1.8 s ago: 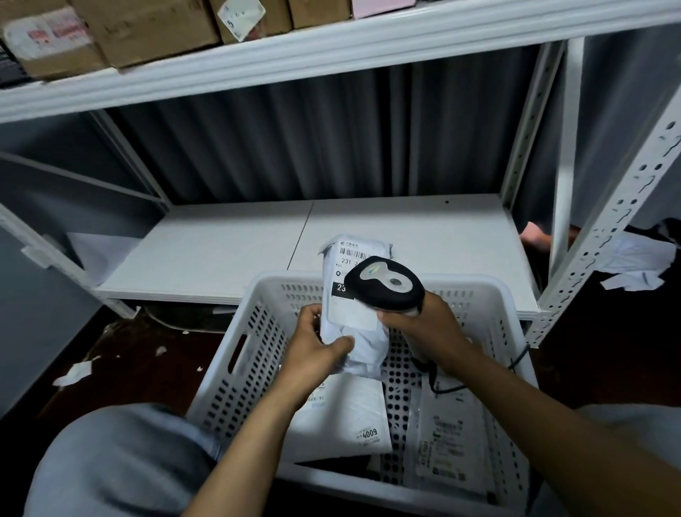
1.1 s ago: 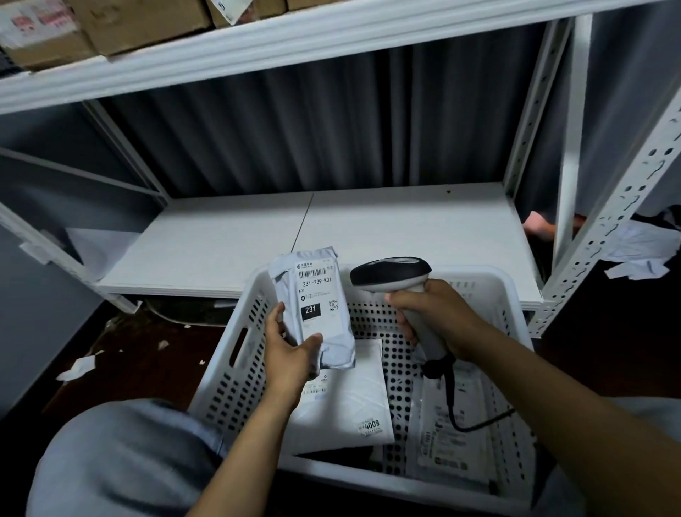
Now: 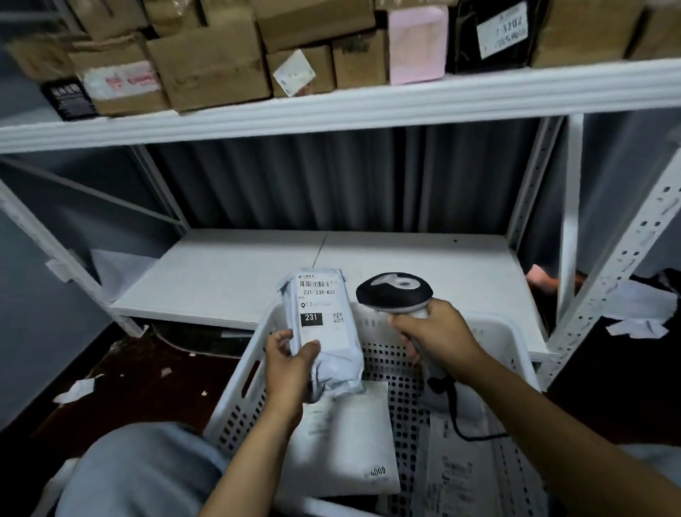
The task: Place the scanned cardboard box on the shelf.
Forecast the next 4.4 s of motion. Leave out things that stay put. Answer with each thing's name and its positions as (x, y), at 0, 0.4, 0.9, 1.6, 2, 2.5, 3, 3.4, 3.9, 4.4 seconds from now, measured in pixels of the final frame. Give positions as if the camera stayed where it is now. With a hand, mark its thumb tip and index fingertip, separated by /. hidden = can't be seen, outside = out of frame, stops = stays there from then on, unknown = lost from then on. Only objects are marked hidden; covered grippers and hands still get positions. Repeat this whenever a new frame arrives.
handheld barcode scanner: (396, 294) (257, 223) (66, 97) outside outside outside outside (293, 121) (474, 309) (519, 320)
gray parcel labeled 231: (322, 330) (237, 259) (64, 144) (14, 9) (43, 11) (59, 12) (35, 11) stops
gray parcel labeled 010: (438, 395) (438, 395) (438, 395) (438, 395) (438, 395) (438, 395) (438, 395) (438, 395) (438, 395) (470, 380)
left hand: (313, 343)/(298, 335) (206, 271)/(204, 257) (6, 164)/outside outside (0, 2)/outside (18, 2)/outside (40, 45)/(33, 0) (197, 151)/(196, 118) (381, 315)/(382, 287) (457, 371)/(456, 353)
right hand: (392, 319)/(400, 333) (247, 255)/(251, 249) (59, 134)/(76, 128) (52, 3)/(61, 2) (84, 10)/(97, 11) (87, 7)/(96, 7) (126, 19)/(146, 36) (296, 150)/(309, 150) (474, 328)/(488, 329) (521, 335)/(535, 332)

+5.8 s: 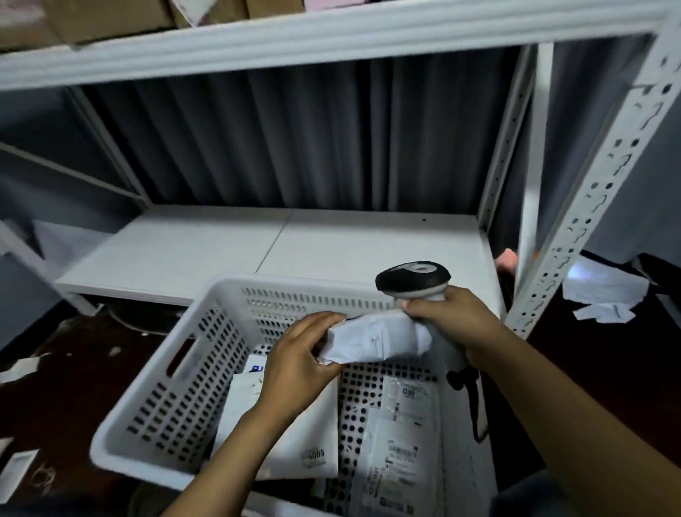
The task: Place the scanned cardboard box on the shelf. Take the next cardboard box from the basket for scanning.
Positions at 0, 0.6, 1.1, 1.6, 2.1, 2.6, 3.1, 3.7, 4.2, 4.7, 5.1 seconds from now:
handheld barcode scanner: (414, 281) (439, 263) (445, 271) (437, 252) (421, 263) (410, 267) (400, 263) (189, 125) outside outside outside
gray parcel labeled 010: (375, 338) (378, 306) (378, 303) (369, 273) (325, 295) (301, 300) (303, 293) (96, 167) outside outside outside
left hand: (342, 358)/(341, 313) (350, 308)/(345, 274) (383, 309)/(363, 296) (371, 279)/(346, 251) (330, 331)/(301, 280) (312, 331)/(278, 288) (312, 324)/(277, 282) (144, 195)/(142, 177) outside outside outside
right hand: (400, 306)/(400, 300) (408, 283)/(405, 278) (406, 291)/(401, 290) (397, 292)/(406, 277) (404, 288)/(402, 292) (401, 294)/(401, 306) (393, 290)/(390, 298) (194, 178)/(198, 176) outside outside outside

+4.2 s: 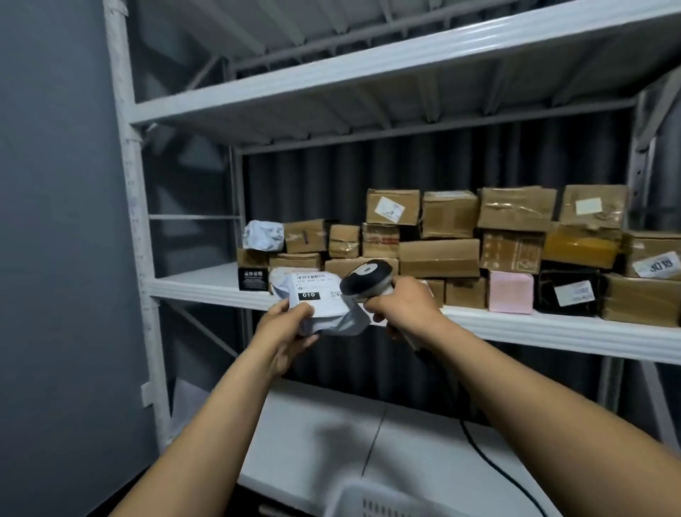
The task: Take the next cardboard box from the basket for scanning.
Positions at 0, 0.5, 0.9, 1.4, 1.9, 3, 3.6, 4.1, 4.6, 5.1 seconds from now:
handheld barcode scanner: (368, 280) (387, 191) (397, 198) (398, 207) (458, 317) outside outside (522, 513) (593, 493) (592, 460)
gray parcel labeled 010: (320, 302) (322, 201) (347, 196) (349, 207) (350, 209) hidden hidden hidden hidden hidden
large white padded envelope: hidden hidden hidden hidden hidden outside outside outside (526, 514) (507, 454)
left hand: (311, 309)/(310, 296) (309, 194)/(306, 196) (332, 183)/(328, 191) (342, 202)/(333, 194) (380, 308)/(376, 287) outside outside outside/(418, 515) (475, 492)/(456, 477) (470, 482)/(454, 453)
right hand: (368, 301)/(371, 306) (380, 207)/(387, 210) (393, 212)/(399, 214) (393, 223)/(398, 223) (462, 337)/(466, 342) outside outside outside outside (600, 485)/(596, 469)

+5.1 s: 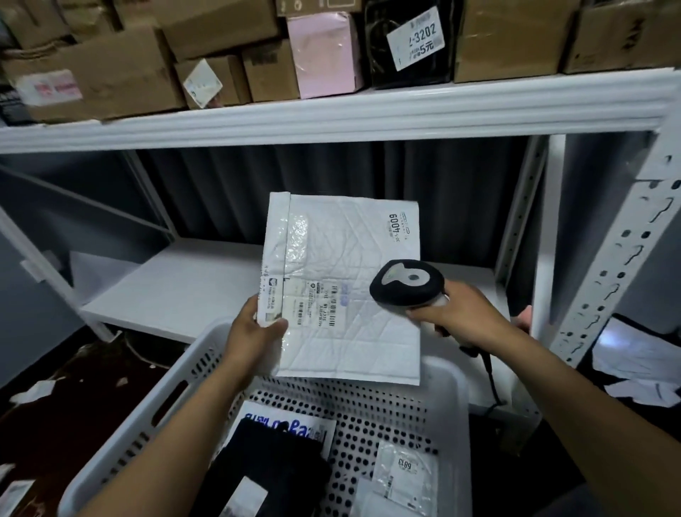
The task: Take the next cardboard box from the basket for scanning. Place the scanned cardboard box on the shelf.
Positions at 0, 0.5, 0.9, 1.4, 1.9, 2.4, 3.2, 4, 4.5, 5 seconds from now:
handheld barcode scanner: (409, 286) (417, 301) (420, 296) (475, 267) (450, 269) (390, 323) (301, 391) (303, 384) (337, 365) (353, 336)
large white padded envelope: (340, 289) (344, 297) (350, 304) (394, 286) (407, 313) (416, 307) stops
flat matte black mailer: (266, 478) (266, 478) (266, 478) (266, 478) (266, 478) (266, 478) (267, 490) (298, 447) (329, 436) (295, 401)
left hand: (284, 322)/(275, 295) (301, 313)/(299, 286) (305, 317)/(304, 290) (363, 292)/(359, 272) (378, 304)/(364, 290) (336, 383)/(343, 367) (246, 494)/(218, 469) (257, 464)/(256, 467) (308, 443)/(314, 432) (248, 424)/(254, 412)
right hand: (409, 311)/(410, 295) (424, 324)/(430, 318) (430, 320)/(435, 315) (464, 281)/(469, 293) (444, 282)/(447, 291) (391, 340)/(398, 345) (305, 406)/(316, 409) (305, 400)/(317, 398) (339, 384)/(352, 381) (354, 358)/(364, 368)

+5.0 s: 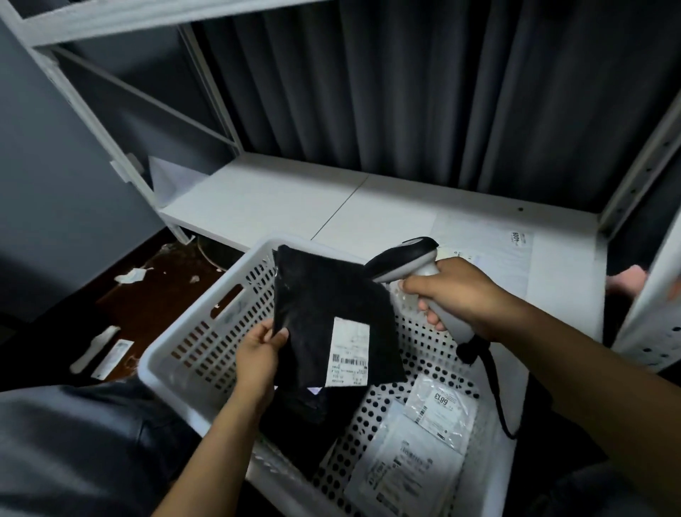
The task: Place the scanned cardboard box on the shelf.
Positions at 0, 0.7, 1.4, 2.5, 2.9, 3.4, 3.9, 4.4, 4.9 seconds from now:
handheld barcode scanner: (404, 262) (420, 245) (429, 236) (546, 213) (421, 257) (350, 304) (339, 299) (362, 249) (387, 229)
flat matte black mailer: (333, 320) (300, 232) (324, 234) (468, 259) (479, 255) stops
small glossy black mailer: (309, 426) (309, 426) (309, 426) (309, 426) (309, 426) (319, 392) (317, 389) (305, 300) (307, 276)
left hand: (286, 332)/(292, 322) (260, 271)/(254, 253) (285, 269)/(282, 251) (432, 239)/(426, 225) (347, 288)/(353, 277) (310, 378)/(300, 357) (308, 379)/(302, 373) (282, 315)/(286, 304) (289, 296)/(290, 282)
right hand: (401, 286)/(411, 299) (420, 271)/(430, 284) (427, 259)/(439, 272) (540, 229)/(554, 239) (419, 270)/(431, 270) (354, 317)/(363, 314) (344, 312)/(356, 314) (365, 271)/(378, 279) (384, 255)/(394, 266)

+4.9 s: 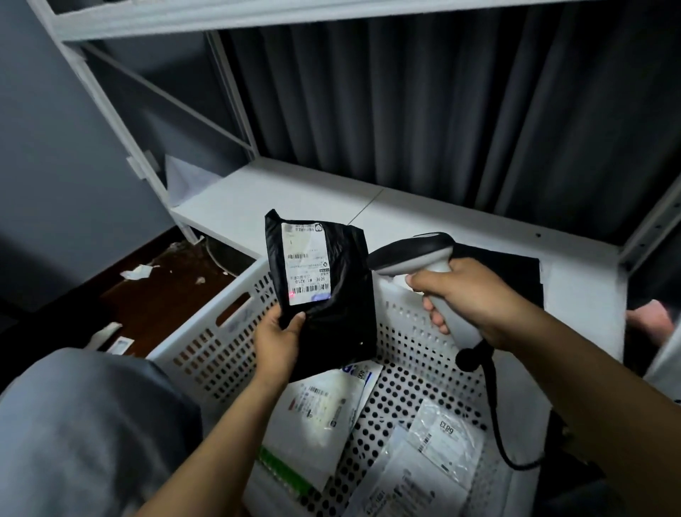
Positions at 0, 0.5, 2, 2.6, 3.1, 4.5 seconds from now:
handheld barcode scanner: (413, 256) (405, 257) (445, 236) (361, 320) (348, 328) (400, 277)
small glossy black mailer: (322, 295) (322, 298) (391, 249) stops
small white bubble mailer: (314, 416) (314, 416) (314, 416) (314, 416) (327, 430) (358, 327)
left hand: (301, 313)/(303, 298) (303, 315)/(305, 299) (354, 230)/(355, 218) (285, 372)/(276, 356) (292, 404)/(274, 391) (317, 305)/(321, 291)
right hand: (407, 282)/(417, 295) (400, 281)/(410, 296) (440, 245)/(449, 245) (360, 337)/(373, 338) (350, 340)/(362, 345) (396, 307)/(403, 295)

